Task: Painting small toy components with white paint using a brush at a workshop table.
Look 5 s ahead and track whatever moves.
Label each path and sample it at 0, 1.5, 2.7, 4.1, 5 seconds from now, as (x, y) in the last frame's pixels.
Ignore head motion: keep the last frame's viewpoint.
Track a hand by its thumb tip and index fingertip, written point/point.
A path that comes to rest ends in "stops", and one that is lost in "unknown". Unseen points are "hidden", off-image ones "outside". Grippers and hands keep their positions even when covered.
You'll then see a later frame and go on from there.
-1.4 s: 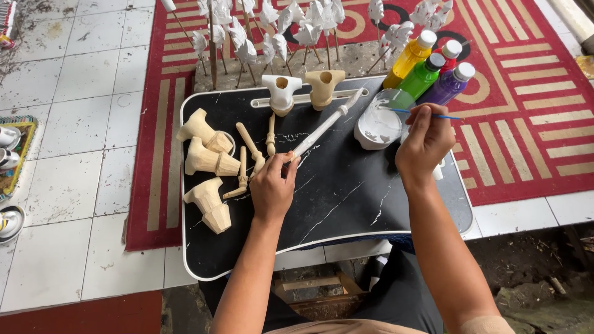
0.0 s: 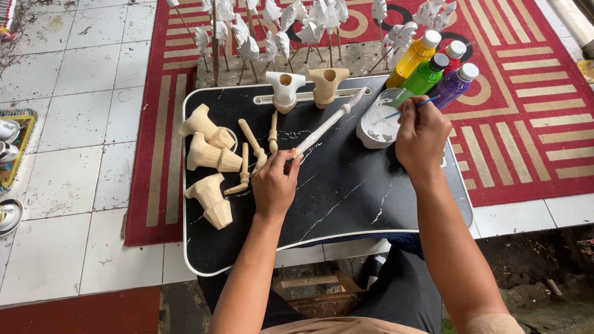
thin blue paintbrush: (411, 107) (409, 108) (413, 108) (434, 109) (362, 153)
right hand: (412, 103)/(400, 111) (410, 104)/(398, 112) (413, 102)/(401, 112) (438, 102)/(419, 108) (377, 154)/(360, 155)

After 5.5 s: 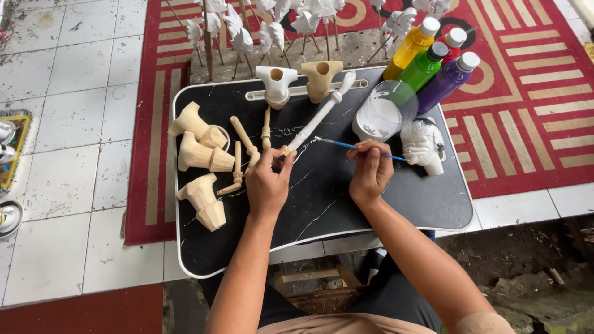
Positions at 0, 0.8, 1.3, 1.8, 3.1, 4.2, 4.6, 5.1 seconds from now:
thin blue paintbrush: (360, 148) (360, 155) (360, 155) (360, 154) (358, 156) (346, 149) (344, 146) (341, 147)
right hand: (379, 150)/(361, 151) (374, 156)/(357, 158) (375, 155)/(358, 158) (375, 154)/(359, 157) (373, 155)/(357, 158) (358, 145)/(342, 150) (354, 140)/(339, 146) (355, 141)/(339, 147)

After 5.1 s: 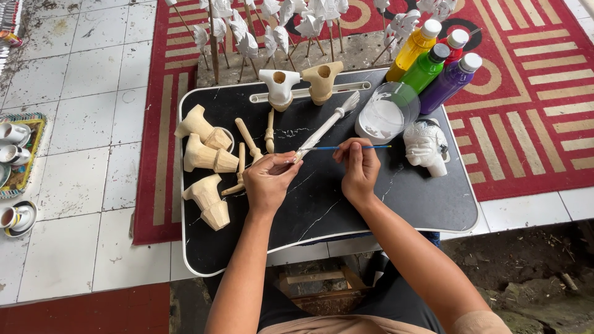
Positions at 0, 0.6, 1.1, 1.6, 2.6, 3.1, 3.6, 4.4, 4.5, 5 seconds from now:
thin blue paintbrush: (343, 148) (346, 158) (352, 154) (352, 152) (345, 161) (354, 155) (342, 162) (346, 157) (352, 152) (345, 159)
right hand: (357, 141)/(341, 148) (357, 155)/(340, 160) (360, 152)/(345, 155) (360, 149)/(345, 154) (349, 158)/(336, 162) (362, 154)/(346, 155) (350, 160)/(335, 163) (353, 153)/(338, 157) (359, 150)/(345, 152) (353, 157)/(338, 159)

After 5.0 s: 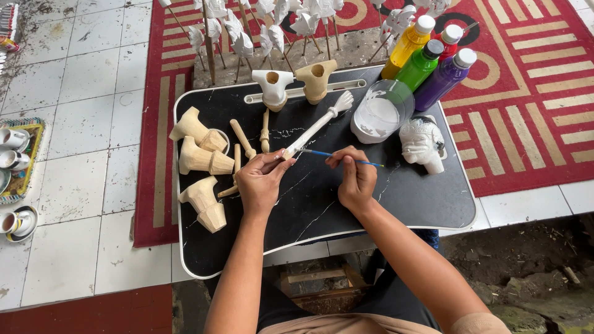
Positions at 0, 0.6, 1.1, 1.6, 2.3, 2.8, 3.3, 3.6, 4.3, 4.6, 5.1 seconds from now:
thin blue paintbrush: (341, 158) (346, 148) (363, 139) (352, 142) (340, 153) (362, 140) (341, 155) (355, 142) (364, 141) (344, 153) (364, 141)
right hand: (348, 155)/(333, 158) (351, 146)/(337, 149) (369, 138)/(354, 137) (359, 141)/(345, 143) (348, 151)/(333, 154) (369, 139)/(354, 139) (348, 152)/(333, 155) (363, 143)/(348, 143) (371, 139)/(356, 138) (349, 150)/(335, 153) (372, 140)/(357, 140)

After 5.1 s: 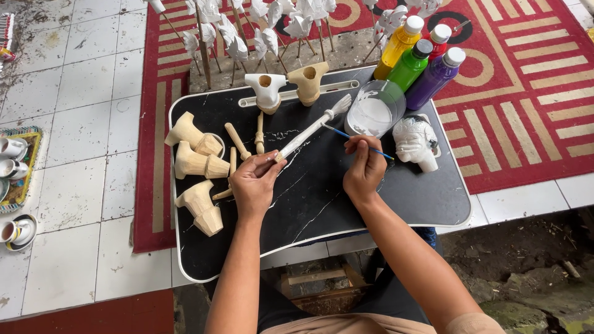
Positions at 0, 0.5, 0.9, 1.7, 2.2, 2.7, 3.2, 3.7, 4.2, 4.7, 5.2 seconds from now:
white-painted wooden puppet arm: (313, 128) (310, 125) (309, 126) (306, 127) stops
thin blue paintbrush: (357, 142) (331, 160) (341, 155) (347, 145) (349, 141) (347, 141) (347, 143) (332, 152) (318, 159) stops
left hand: (288, 162)/(277, 154) (283, 159)/(273, 152) (281, 157)/(269, 150) (275, 153)/(266, 150) (268, 151)/(263, 150) (265, 149)/(262, 152) (264, 149)/(265, 153) (263, 148)/(264, 154) (268, 148)/(267, 153) stops
right hand: (365, 140)/(350, 141) (340, 158)/(326, 161) (350, 153)/(334, 155) (355, 144)/(340, 145) (354, 141)/(341, 140) (355, 141)/(341, 142) (353, 142)/(340, 143) (339, 152)/(326, 153) (322, 158)/(312, 160) stops

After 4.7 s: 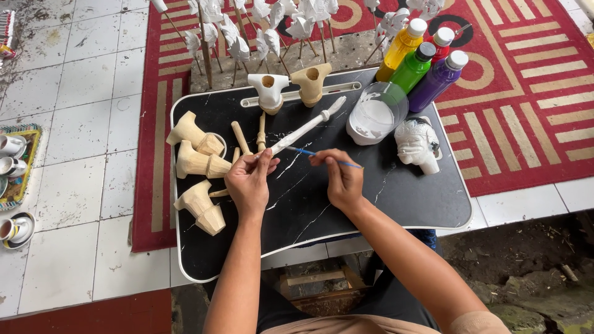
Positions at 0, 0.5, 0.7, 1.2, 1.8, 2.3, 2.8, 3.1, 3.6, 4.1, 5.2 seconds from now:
thin blue paintbrush: (324, 158) (324, 159) (320, 162) (334, 151) (339, 148) (342, 145) (343, 144) (329, 152) (349, 143) (353, 139) (356, 142)
right hand: (328, 156)/(316, 158) (329, 161)/(317, 160) (325, 162)/(313, 164) (339, 151)/(326, 152) (346, 148)/(333, 149) (349, 145)/(335, 146) (349, 142)/(336, 143) (336, 151)/(324, 153) (352, 143)/(340, 144) (359, 139)/(347, 138) (361, 142)/(348, 141)

